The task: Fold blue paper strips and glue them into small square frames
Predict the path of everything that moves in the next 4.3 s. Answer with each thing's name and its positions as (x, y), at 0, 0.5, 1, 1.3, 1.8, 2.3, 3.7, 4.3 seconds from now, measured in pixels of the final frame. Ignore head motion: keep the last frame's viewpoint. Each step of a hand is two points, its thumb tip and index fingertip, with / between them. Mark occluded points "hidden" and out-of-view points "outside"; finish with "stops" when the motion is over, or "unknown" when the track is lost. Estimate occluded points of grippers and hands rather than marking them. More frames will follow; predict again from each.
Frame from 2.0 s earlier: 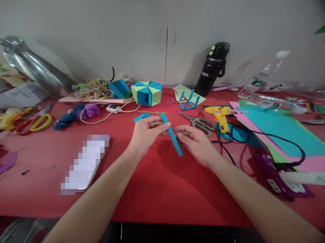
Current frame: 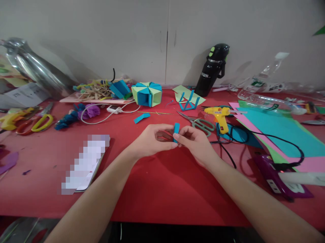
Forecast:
narrow folded blue paper strip: (176, 132) (171, 135) (175, 129) (174, 131) (173, 129) (171, 131) (172, 132) (168, 125)
left hand: (178, 144)/(182, 134) (168, 139)/(172, 135) (168, 133)/(168, 133) (163, 132)/(166, 134) (166, 131)/(164, 126) (167, 133)/(165, 130) (170, 137)/(171, 131) (167, 123)/(165, 121)
right hand: (173, 136)/(179, 138) (178, 135)/(178, 133) (182, 131)/(183, 129) (181, 132)/(182, 131) (182, 132)/(183, 131) (181, 133)/(182, 131) (180, 131)/(181, 131) (177, 133)/(179, 131)

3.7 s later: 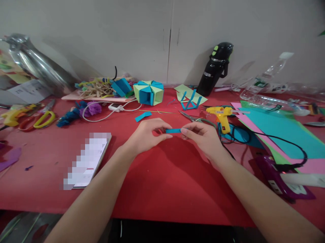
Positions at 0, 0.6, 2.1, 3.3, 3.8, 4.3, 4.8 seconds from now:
narrow folded blue paper strip: (174, 131) (170, 124) (174, 135) (173, 136) (173, 131) (172, 135) (173, 135)
left hand: (172, 135)/(173, 130) (169, 122)/(166, 120) (170, 131)/(168, 129) (168, 128)/(165, 132) (166, 130)/(169, 124) (166, 139)/(170, 116) (167, 140)/(177, 127)
right hand: (182, 130)/(182, 129) (179, 132)/(181, 130) (179, 133)/(186, 141) (180, 132)/(181, 137) (176, 135)/(179, 141) (172, 142)/(177, 152) (175, 139)/(179, 134)

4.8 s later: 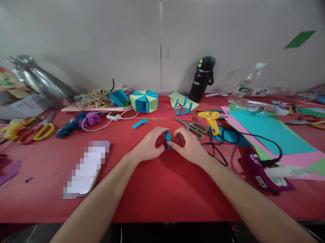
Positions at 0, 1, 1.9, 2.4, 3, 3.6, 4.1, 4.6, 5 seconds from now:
narrow folded blue paper strip: (168, 140) (170, 133) (161, 128) (159, 129) (158, 129) (158, 128) (158, 129) (158, 130) (158, 132)
wide blue paper piece: (231, 136) (231, 136) (231, 136) (231, 136) (222, 134) (224, 132) (220, 131) (219, 121) (187, 107)
left hand: (163, 145)/(171, 132) (161, 139)/(166, 127) (164, 137)/(164, 139) (162, 135)/(163, 139) (163, 136)/(162, 139) (163, 136)/(162, 139) (162, 136)/(162, 139) (162, 138)/(163, 140) (152, 131)/(156, 120)
right hand: (169, 143)/(173, 139) (169, 142)/(171, 140) (179, 138)/(173, 132) (226, 146)/(218, 144) (215, 138)/(219, 134) (222, 138)/(215, 135) (222, 133)/(215, 127) (231, 115)/(232, 111) (196, 121)/(203, 119)

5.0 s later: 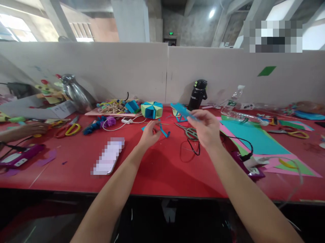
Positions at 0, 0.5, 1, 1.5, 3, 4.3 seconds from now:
wide blue paper piece: (184, 112) (177, 154) (165, 153) (166, 159) (167, 158) (170, 157)
left hand: (159, 131)/(162, 123) (158, 168)/(162, 159) (149, 161)/(152, 163) (150, 162)/(152, 165) (171, 174)/(178, 163) (190, 170)/(187, 161)
right hand: (189, 120)/(193, 119) (161, 163)/(157, 164) (181, 158)/(178, 157) (182, 161)/(183, 161) (180, 159)/(186, 160) (193, 155)/(186, 158)

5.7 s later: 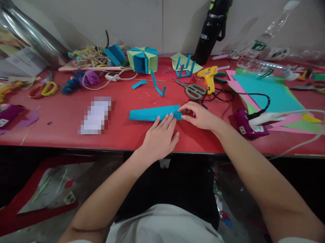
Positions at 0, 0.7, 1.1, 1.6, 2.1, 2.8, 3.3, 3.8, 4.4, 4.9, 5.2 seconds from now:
left hand: (177, 132)/(176, 119) (152, 135)/(153, 120) (140, 138)/(141, 122) (135, 130)/(136, 127) (136, 124)/(139, 125) (144, 116)/(146, 119) (153, 125)/(167, 118) (170, 130)/(172, 117) (177, 129)/(177, 117) (179, 131)/(179, 117) (179, 131)/(179, 117)
right hand: (182, 117)/(178, 113) (182, 117)/(178, 113) (181, 117)/(179, 113) (182, 117)/(175, 116) (175, 121)/(174, 122) (175, 114)/(174, 113) (172, 113)/(177, 114) (182, 110)/(179, 109) (184, 112)/(176, 113) (180, 113)/(176, 111) (180, 113)/(177, 110)

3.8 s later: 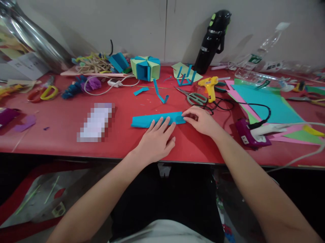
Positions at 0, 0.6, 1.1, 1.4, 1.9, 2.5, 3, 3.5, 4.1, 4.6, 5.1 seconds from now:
left hand: (172, 138)/(174, 124) (179, 137)/(179, 124) (182, 140)/(182, 124) (181, 139)/(182, 124) (181, 139)/(180, 124) (148, 137)/(147, 122) (136, 134)/(140, 124) (129, 128)/(140, 126) (136, 126)/(139, 128) (143, 124)/(151, 123) (155, 122)/(161, 122)
right hand: (184, 118)/(181, 117) (186, 120)/(178, 120) (183, 121)/(178, 119) (182, 120)/(179, 118) (180, 120)/(179, 117) (180, 121)/(179, 117) (180, 121)/(179, 119) (181, 123)/(176, 125) (176, 124)/(173, 127) (175, 124)/(174, 125) (176, 122)/(172, 124)

